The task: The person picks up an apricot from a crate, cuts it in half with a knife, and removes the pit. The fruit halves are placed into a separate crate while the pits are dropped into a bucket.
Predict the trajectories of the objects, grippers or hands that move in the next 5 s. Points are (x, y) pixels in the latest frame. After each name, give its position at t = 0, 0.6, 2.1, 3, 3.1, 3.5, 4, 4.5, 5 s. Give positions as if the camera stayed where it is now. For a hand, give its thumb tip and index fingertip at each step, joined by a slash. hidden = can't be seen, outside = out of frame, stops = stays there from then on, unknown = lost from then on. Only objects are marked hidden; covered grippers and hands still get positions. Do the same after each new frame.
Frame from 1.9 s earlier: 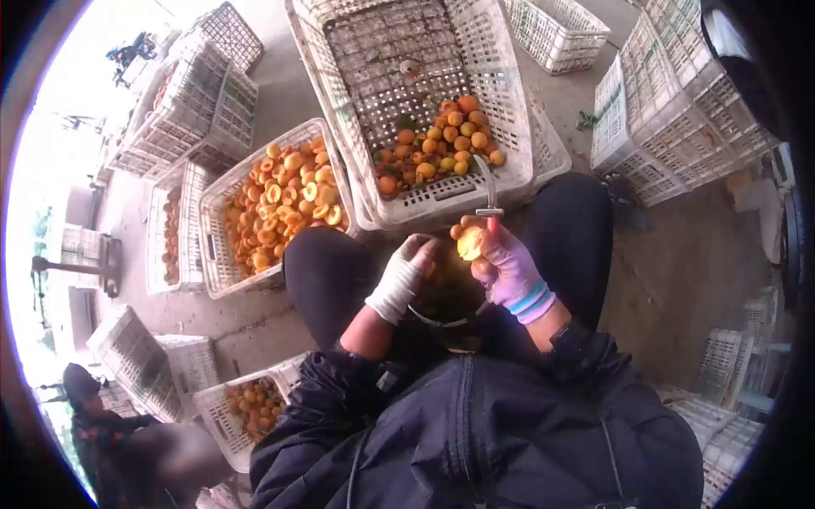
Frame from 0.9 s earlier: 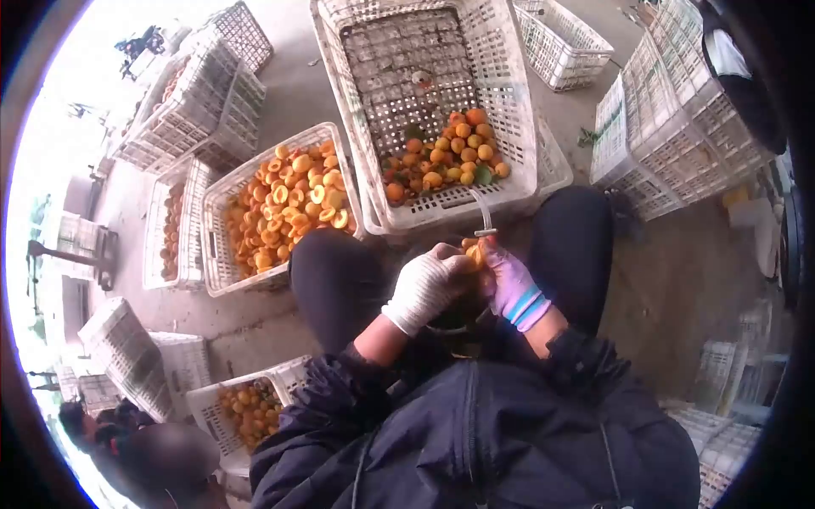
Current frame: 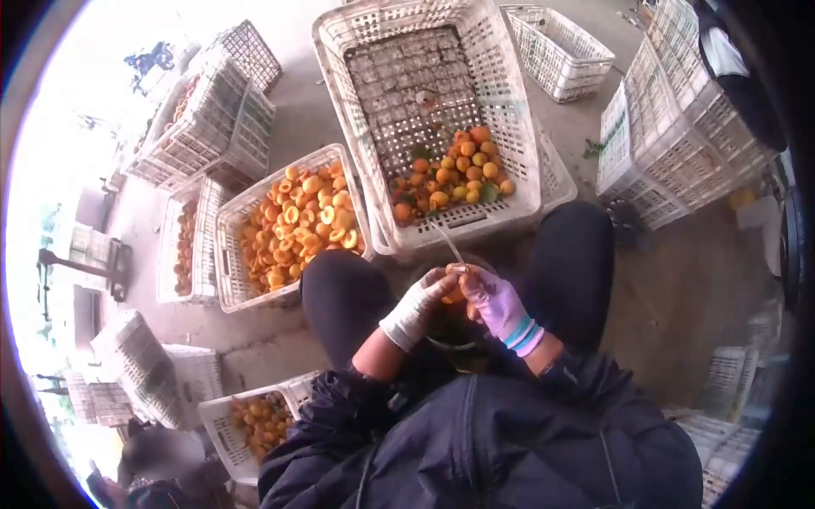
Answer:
curved knife with red handle: (460, 263) (480, 240) (460, 284) (450, 285) (450, 285) (443, 281) (455, 297) (457, 287) (489, 247)
apricot: (402, 213) hidden (431, 267) (431, 270) (430, 270) (418, 267) (403, 269) (455, 299) (475, 280)
left hand: (454, 266)/(469, 267) (417, 206)/(423, 202) (426, 265)/(431, 242) (440, 269)/(440, 245) (442, 270)/(439, 246) (403, 255)/(439, 252) (379, 252)/(421, 254) (452, 279)/(469, 274) (441, 271)/(452, 267)
right hand: (464, 274)/(455, 266) (484, 245)/(470, 252) (468, 287)/(469, 289) (455, 288)/(463, 283) (455, 288)/(465, 285) (450, 288)/(460, 285) (470, 305)/(477, 299) (449, 309)/(451, 272) (490, 274)/(472, 257)

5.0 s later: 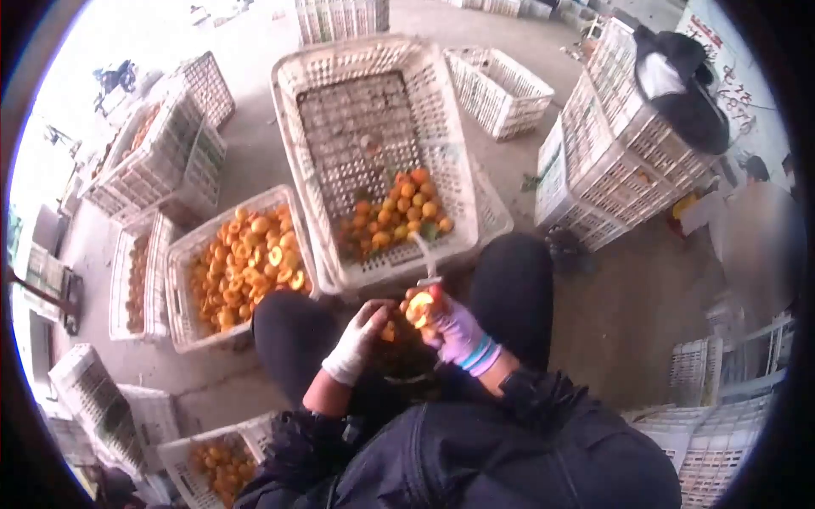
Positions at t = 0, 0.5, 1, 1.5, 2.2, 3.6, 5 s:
curved knife with red handle: (430, 279) (418, 292) (408, 308) (414, 294) (442, 267) (401, 299) (393, 304)
apricot: (419, 309) (409, 313) (402, 323) (327, 291) hidden hidden hidden
apricot: (381, 239) (381, 239) (381, 239) (381, 239) hidden (364, 277) (374, 292)
left hand: (387, 304)/(396, 301) (403, 309)/(411, 315) (396, 307)/(400, 311) (343, 285)/(334, 274) (383, 237)/(388, 227) (368, 277)/(363, 257) (386, 294)/(378, 274)
right hand: (432, 303)/(415, 289) (414, 312)/(406, 299) (402, 327)/(409, 296) (412, 307)/(407, 292) (441, 270)/(431, 274) (407, 300)/(411, 301) (397, 305)/(408, 308)

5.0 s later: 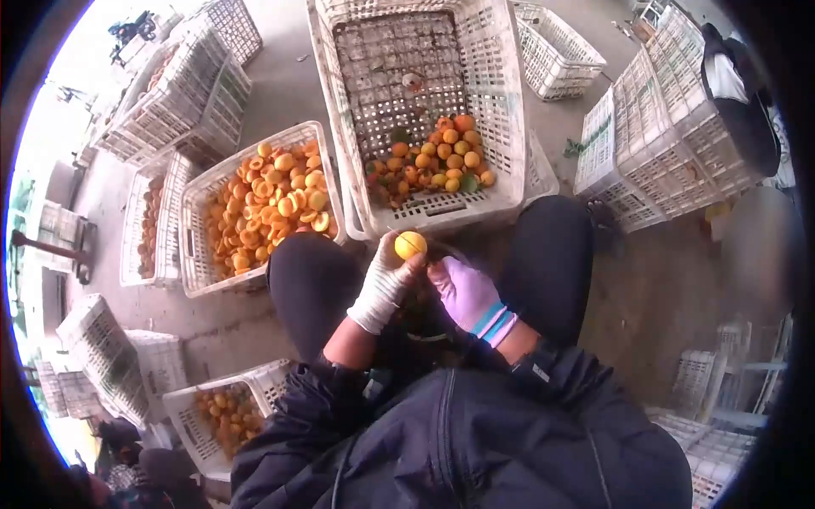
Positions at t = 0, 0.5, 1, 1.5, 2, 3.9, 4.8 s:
curved knife with red handle: (429, 261) (420, 268) (462, 252) (429, 254) (462, 229) (477, 234) (508, 225)
apricot: (410, 246) (388, 243) (423, 262) (428, 264) (430, 259) hidden hidden
left hand: (424, 250)/(415, 225) (361, 228)/(417, 233) (401, 233)/(440, 246) (416, 240)/(438, 240) (404, 230)/(450, 245) (248, 168)/(242, 158) (458, 147)/(456, 130)
right hand: (435, 263)/(445, 267) (433, 274)/(437, 268) (447, 271)/(456, 243) (427, 263)/(435, 242) (460, 241)/(440, 236) (485, 244)/(471, 238) (518, 227)/(495, 229)

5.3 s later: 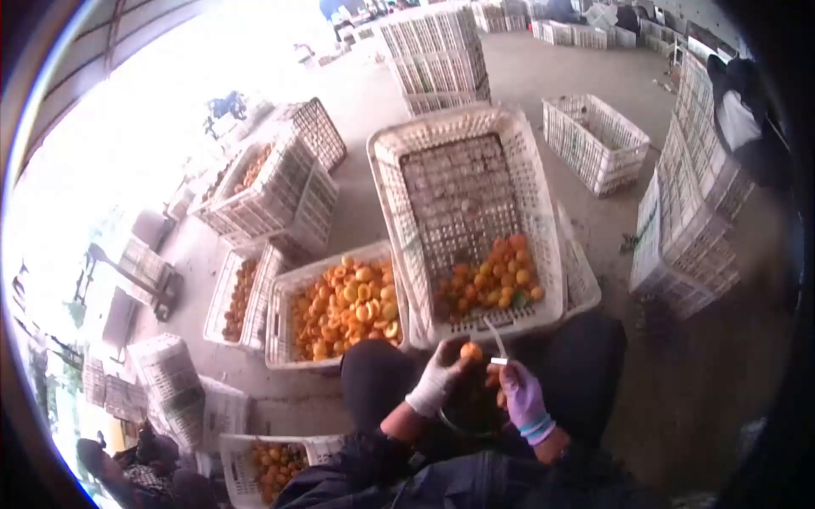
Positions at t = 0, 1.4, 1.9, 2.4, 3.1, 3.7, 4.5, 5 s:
curved knife with red handle: (500, 359) (479, 372) (474, 371) (466, 368) (473, 389) (476, 367) (485, 363) (494, 363)
apricot: (471, 352) (465, 363) (457, 359) (450, 356) (423, 353) (474, 373) (481, 377) (470, 393)
left hand: (471, 350)/(469, 334) (463, 361)/(468, 343) (451, 353)/(464, 339) (441, 348)/(478, 348) (407, 340)/(445, 340) (480, 367)/(477, 352) (478, 367)/(481, 360) (477, 375)/(487, 377)
right hand: (508, 362)/(495, 363) (482, 378)/(486, 372) (482, 379)/(486, 372) (473, 374)/(478, 368) (483, 397)/(487, 388) (471, 369)/(480, 358) (480, 375)/(482, 361) (485, 373)/(488, 364)

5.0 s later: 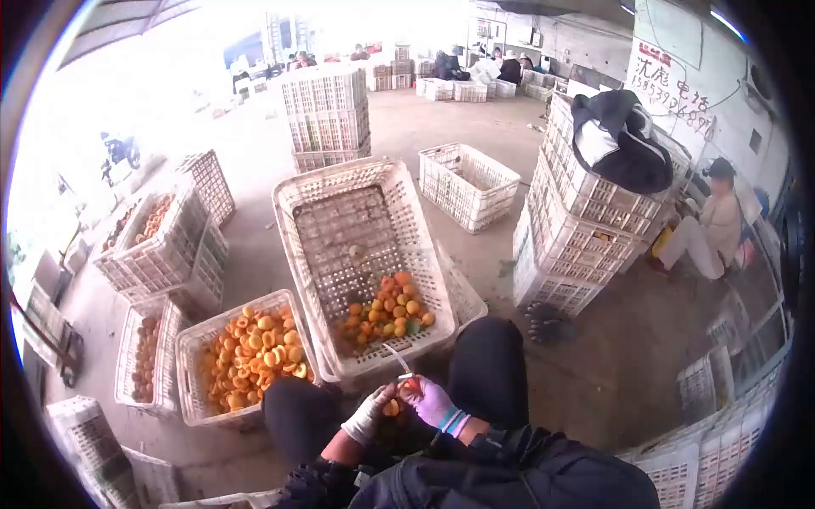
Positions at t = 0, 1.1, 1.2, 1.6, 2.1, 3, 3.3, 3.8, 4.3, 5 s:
curved knife with red handle: (407, 374) (408, 364) (411, 360) (429, 348) (429, 344) (391, 388) (388, 387) (387, 384) (388, 389) (387, 395)
apricot: hidden hidden hidden hidden (376, 302) (365, 374) (367, 376) (370, 375) (366, 378) (352, 376)
left hand: (396, 386)/(405, 387) (298, 360)/(281, 344) (290, 339)/(272, 317) (369, 304)/(364, 291) (380, 297)/(371, 292) (372, 373)/(364, 356) (372, 374)/(366, 359) (366, 370)/(370, 360) (359, 368)/(366, 360) (340, 373)/(354, 366)
right hand: (402, 384)/(402, 377) (406, 373)/(405, 365) (410, 367)/(406, 362) (427, 351)/(419, 352) (431, 346)/(421, 349) (394, 392)/(397, 389) (392, 390)/(397, 388) (390, 387)/(395, 386) (393, 393)/(395, 386) (390, 396)/(394, 389)

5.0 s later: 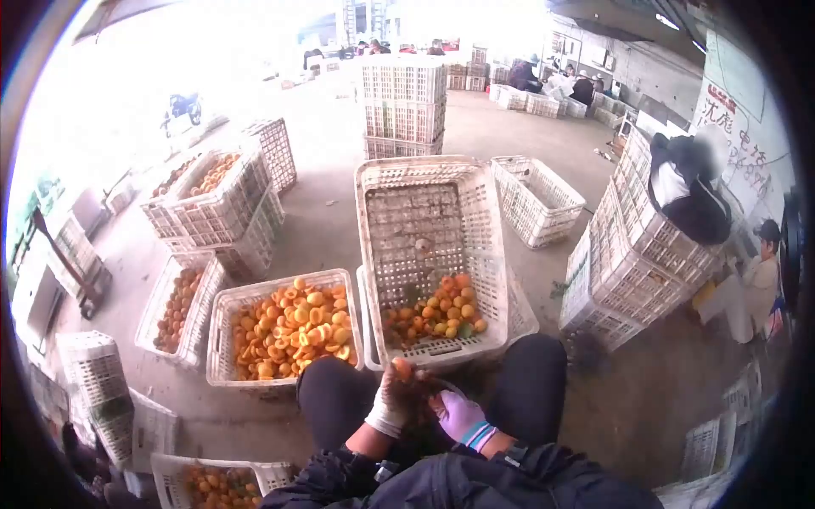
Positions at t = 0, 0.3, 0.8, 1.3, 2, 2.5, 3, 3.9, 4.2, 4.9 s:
curved knife with red handle: (433, 393) (460, 392) (447, 383) (454, 374) (448, 380) (450, 378) (439, 383) (475, 367) (480, 359) (441, 382)
apricot: (401, 369) (403, 371) (443, 390) (450, 387) (442, 392) (443, 392) (431, 393) hidden hidden hidden
apricot: hidden hidden hidden hidden hidden hidden hidden hidden (446, 324) (422, 363)
left hand: (388, 363)/(406, 359) (397, 358)/(428, 362) (439, 377)/(451, 384) (443, 387)/(438, 387) (436, 380)/(438, 385) (445, 390)/(452, 385) (433, 381)/(444, 381) (431, 312)/(422, 298) (455, 320)/(446, 314) (425, 364)/(420, 350)
right hand: (437, 395)/(441, 389) (452, 398)/(456, 391) (440, 393)/(447, 370) (449, 383)/(451, 372) (441, 390)/(445, 375) (448, 390)/(444, 374) (436, 397)/(439, 374) (475, 372)/(470, 370) (480, 363)/(473, 358) (448, 386)/(449, 378)

